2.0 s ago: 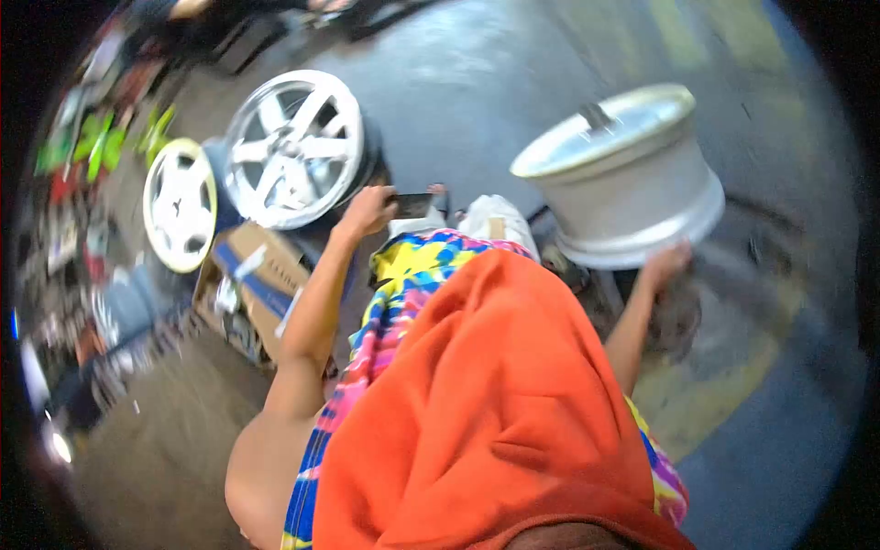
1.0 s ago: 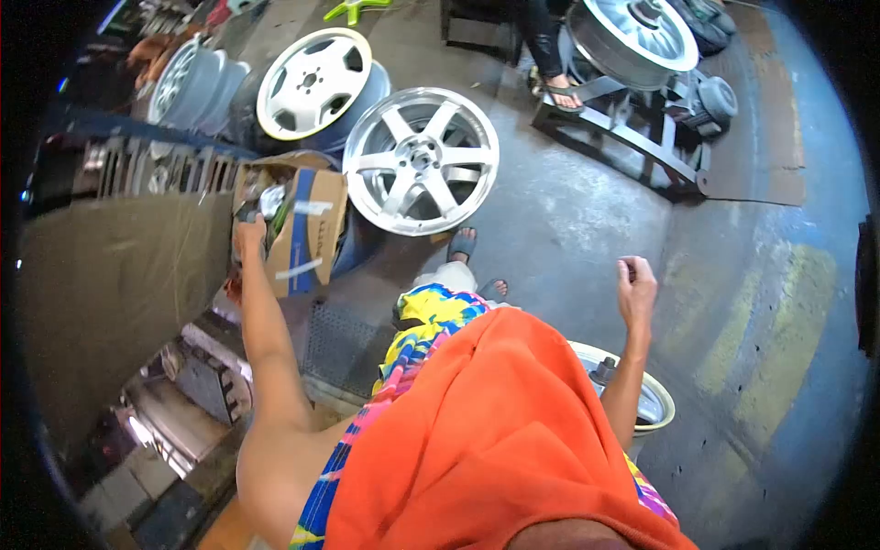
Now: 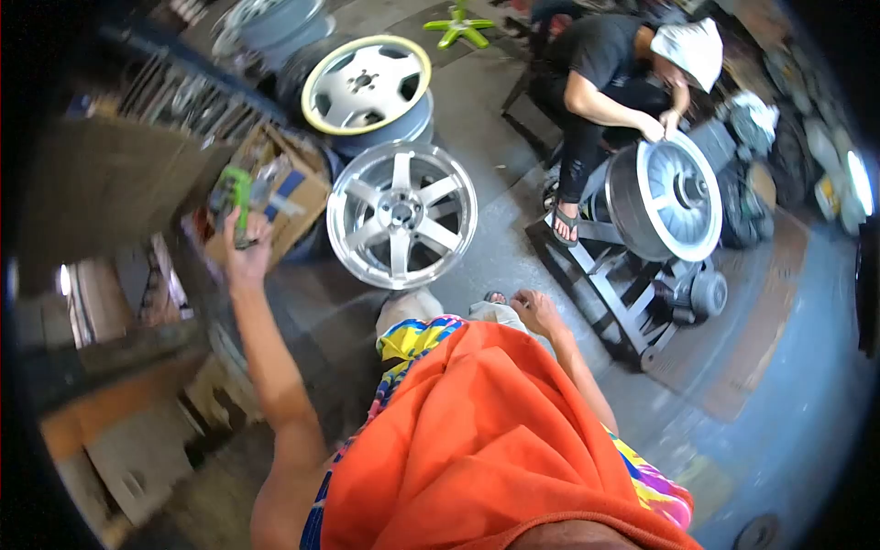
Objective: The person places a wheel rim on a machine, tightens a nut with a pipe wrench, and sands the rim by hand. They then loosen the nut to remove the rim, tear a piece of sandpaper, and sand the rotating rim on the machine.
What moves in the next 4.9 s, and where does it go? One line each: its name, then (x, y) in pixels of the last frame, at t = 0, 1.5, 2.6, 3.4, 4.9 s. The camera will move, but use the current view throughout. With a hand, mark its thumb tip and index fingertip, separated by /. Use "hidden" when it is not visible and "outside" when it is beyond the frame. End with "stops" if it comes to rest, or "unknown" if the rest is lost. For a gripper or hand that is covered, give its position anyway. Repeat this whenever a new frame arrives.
silver wheel rim with yellowish lip: hidden (420, 510) (411, 480) (441, 502) (442, 505)
green pipe wrench: (238, 203) (498, 426) (512, 459) (483, 469) (480, 465)
left hand: (236, 208)/(251, 202) (372, 543)/(376, 534) (336, 486)/(331, 486) (363, 531)/(359, 520) (388, 546)/(380, 543)
right hand: (512, 302)/(516, 301) (508, 449)/(519, 442) (516, 477)/(523, 472) (493, 484)/(497, 476) (495, 475)/(495, 467)

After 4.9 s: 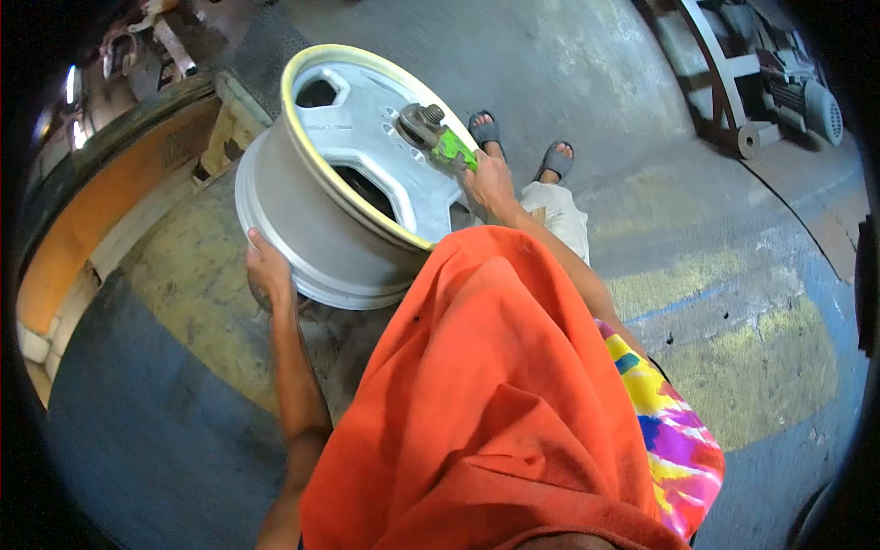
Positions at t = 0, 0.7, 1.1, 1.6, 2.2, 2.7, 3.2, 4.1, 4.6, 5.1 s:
silver wheel rim with yellowish lip: (351, 179) (347, 182) (348, 182) (349, 180) (353, 181) (288, 223) (272, 216) (235, 142) stops
green pipe wrench: (448, 146) (455, 148) (452, 146) (453, 150) (462, 151) (474, 55) (488, 33) hidden hidden hidden
left hand: (253, 232)/(261, 236) (251, 225)/(268, 228) (254, 227)/(271, 231) (257, 232)/(270, 232) (243, 185)/(259, 192) (211, 227)/(210, 222) (286, 165)/(260, 160) (236, 34)/(248, 40) (243, 13)/(259, 22) (216, 10)/(224, 14)
right hand: (470, 170)/(476, 160) (470, 173)/(477, 156) (467, 173)/(480, 163) (465, 171)/(479, 165) (469, 174)/(476, 174) (482, 87)/(508, 99) (508, 61)/(534, 64) unknown

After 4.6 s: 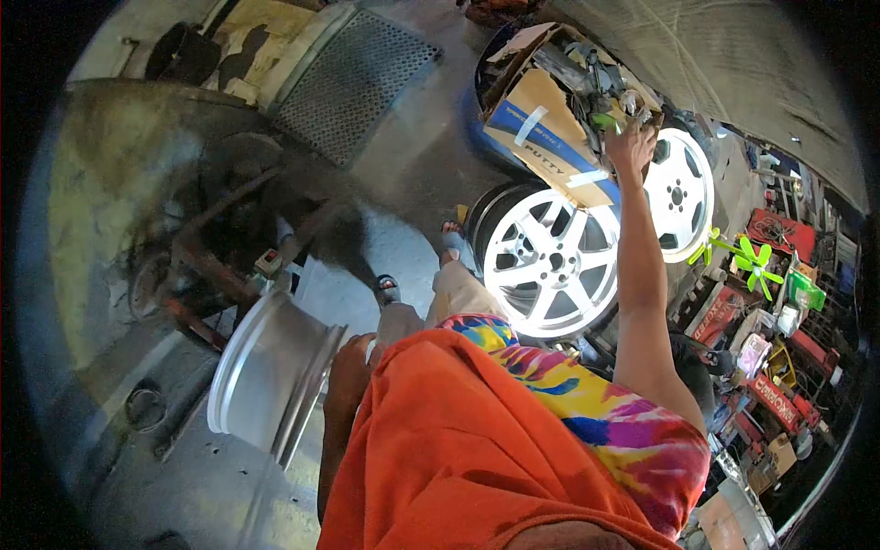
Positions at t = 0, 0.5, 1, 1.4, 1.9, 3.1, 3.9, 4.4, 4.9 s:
silver wheel rim with yellowish lip: (275, 378) (275, 378) (275, 378) (275, 378) (275, 378) (275, 378) (275, 378) (275, 378) (276, 414)
green pipe wrench: (606, 124) (610, 134) (614, 144) (614, 144) (614, 144) (614, 144) (614, 144) (614, 144) hidden
dark sandpaper with yellow backing: hidden (614, 77) (511, 147) (514, 175) (525, 224) (614, 216) (611, 215) (586, 248) (398, 360)
dark sandpaper piece: hidden hidden hidden hidden hidden (592, 108) (539, 174) hidden hidden
left hand: (378, 346)/(371, 336) (389, 311)/(384, 299) (479, 173)/(477, 153) (492, 157)/(482, 146) (524, 175)/(513, 179) (594, 73)/(571, 75) (566, 130)/(552, 135) (559, 118)/(552, 94) (271, 418)/(268, 401)
right hand: (609, 125)/(632, 126) (592, 72)/(606, 81) (544, 157)/(538, 162) (549, 179)/(552, 165) (546, 178)/(539, 181) (648, 213)/(640, 215) (646, 197)/(640, 193) (596, 244)/(590, 230) (388, 378)/(389, 370)

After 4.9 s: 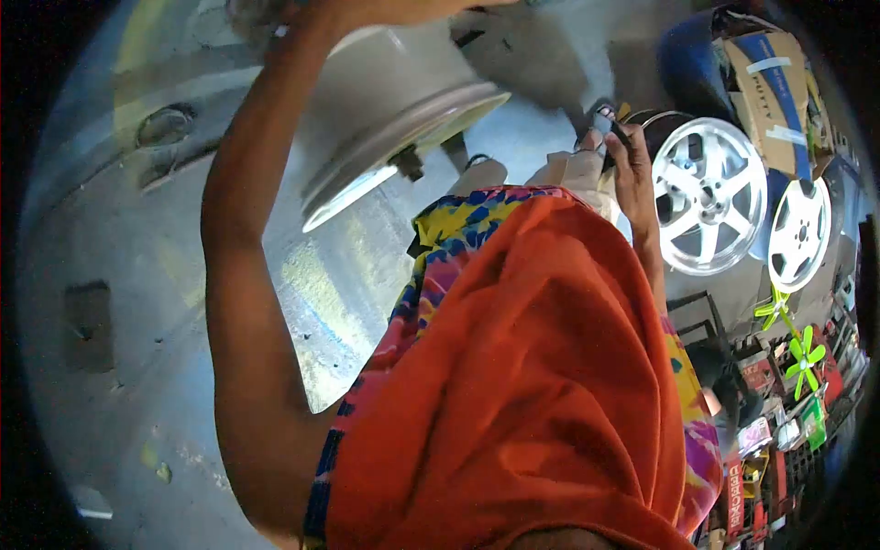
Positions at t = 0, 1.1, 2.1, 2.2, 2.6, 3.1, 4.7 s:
silver wheel rim with yellowish lip: (385, 117) (331, 177) (303, 173) stops
dark sandpaper with yellow backing: (615, 133) (403, 248) (340, 204) (342, 203) (343, 201) (352, 209) (344, 205)
left hand: (484, 20)/(466, 23) (340, 202)/(323, 192) (369, 179)/(356, 172) (369, 179)/(356, 171) (369, 178)/(354, 172) (369, 181)/(355, 174) (366, 185)/(352, 177)
right hand: (587, 149)/(588, 143) (399, 263)/(396, 251) (335, 205)/(338, 197) (337, 204)/(338, 198) (336, 202)/(338, 195) (347, 207)/(352, 203) (337, 204)/(340, 198)

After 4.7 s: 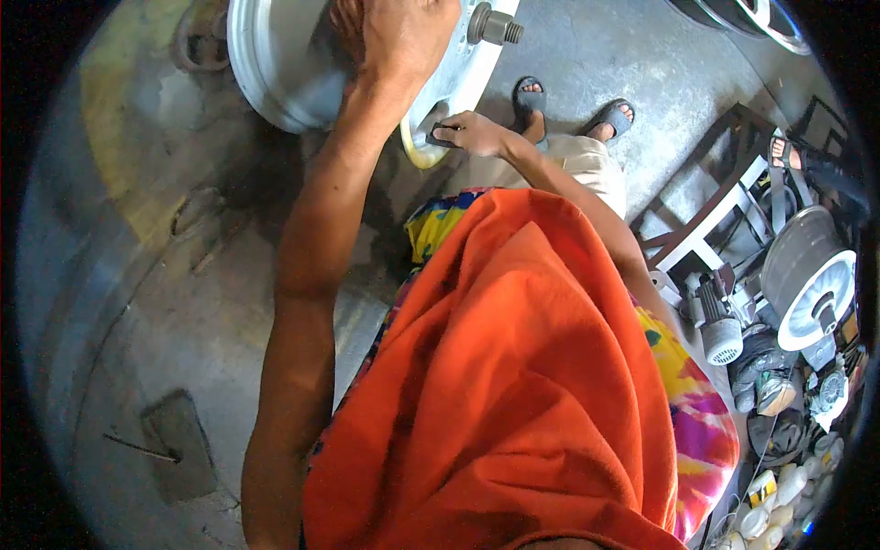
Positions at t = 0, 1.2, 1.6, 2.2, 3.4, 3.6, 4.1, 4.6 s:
silver wheel rim with yellowish lip: (351, 51) (357, 52) (368, 62) (398, 47) (369, 55) (360, 69) (361, 67) (364, 59)
dark sandpaper with yellow backing: (443, 136) (433, 144) (436, 144) (427, 136) (434, 136) (428, 118) stops
right hand: (432, 136)/(432, 134) (432, 154)/(429, 149) (433, 150)/(422, 146) (427, 142)/(419, 137) (432, 151)/(422, 132) (438, 131)/(420, 108) (449, 133)/(431, 109) (444, 134)/(430, 112)

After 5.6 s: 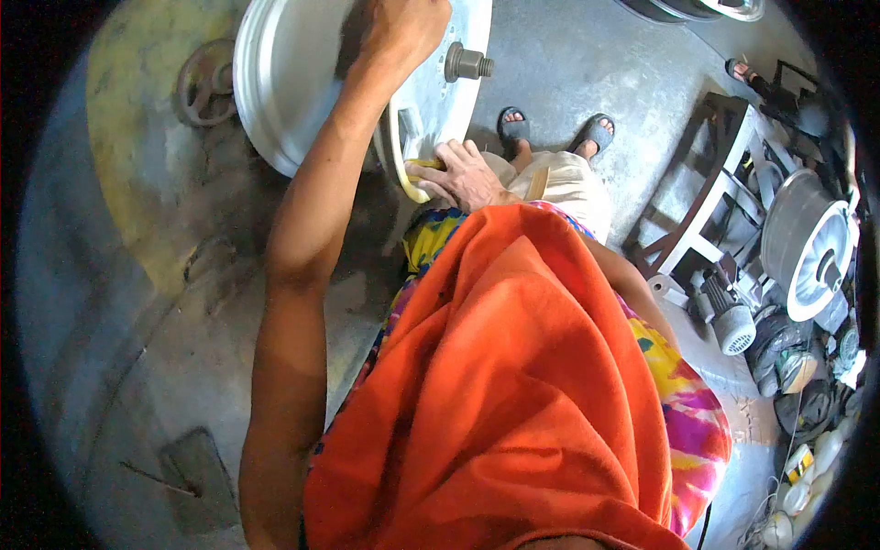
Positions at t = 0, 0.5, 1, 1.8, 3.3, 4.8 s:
silver wheel rim with yellowish lip: (357, 78) (363, 59) (367, 66) (398, 71) stops
dark sandpaper with yellow backing: (421, 166) (424, 151) (489, 110) outside outside (599, 182)
left hand: outside outside outside outside outside/(568, 1) (578, 179)/(579, 175)
right hand: (426, 190)/(407, 175) (418, 178)/(412, 168) (492, 122)/(488, 116) outside outside (624, 220)/(614, 166)

